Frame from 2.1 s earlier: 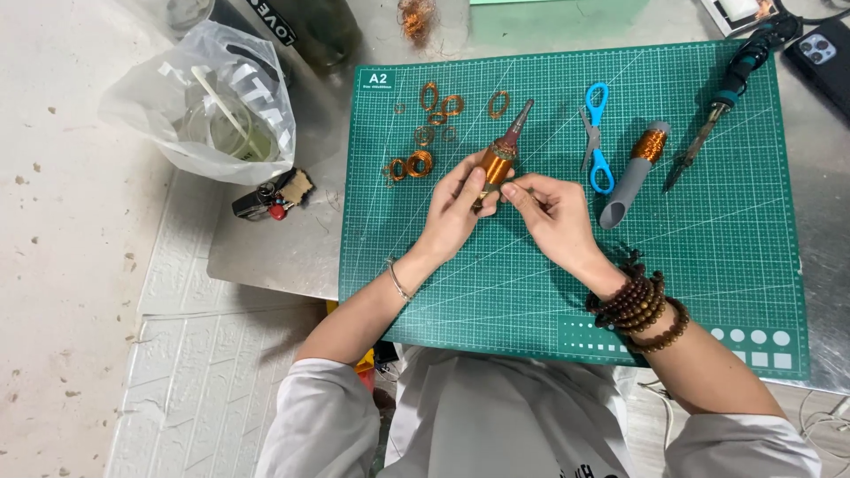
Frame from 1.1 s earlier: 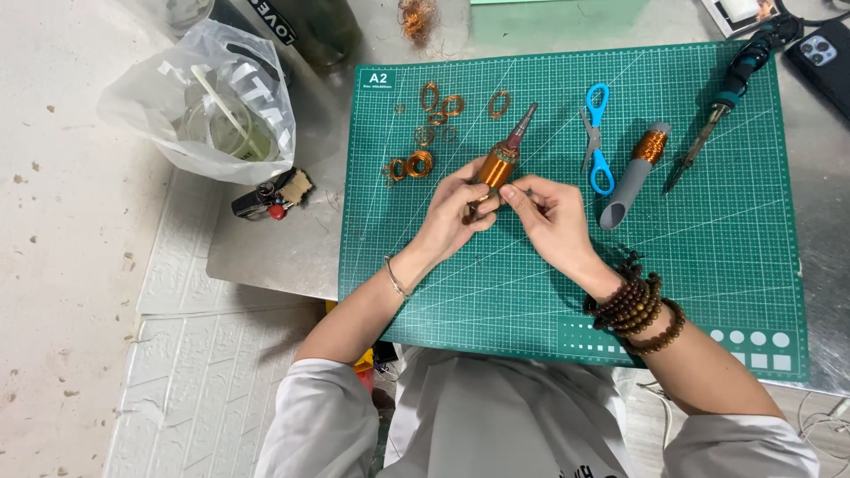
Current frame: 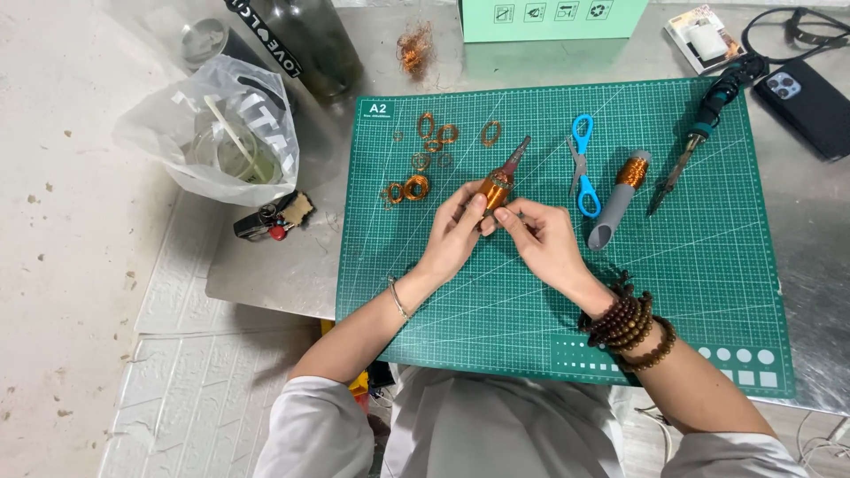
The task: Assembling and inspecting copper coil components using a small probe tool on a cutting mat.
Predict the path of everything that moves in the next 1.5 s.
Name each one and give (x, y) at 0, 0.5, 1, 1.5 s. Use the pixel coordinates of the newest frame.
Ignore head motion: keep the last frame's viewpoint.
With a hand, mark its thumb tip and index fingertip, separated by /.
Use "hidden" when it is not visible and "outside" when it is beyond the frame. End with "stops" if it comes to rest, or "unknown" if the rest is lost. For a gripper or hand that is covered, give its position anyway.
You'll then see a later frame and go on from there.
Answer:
left hand: (482, 200)/(500, 185) (478, 197)/(503, 190) (494, 214)/(502, 187) (473, 199)/(493, 180)

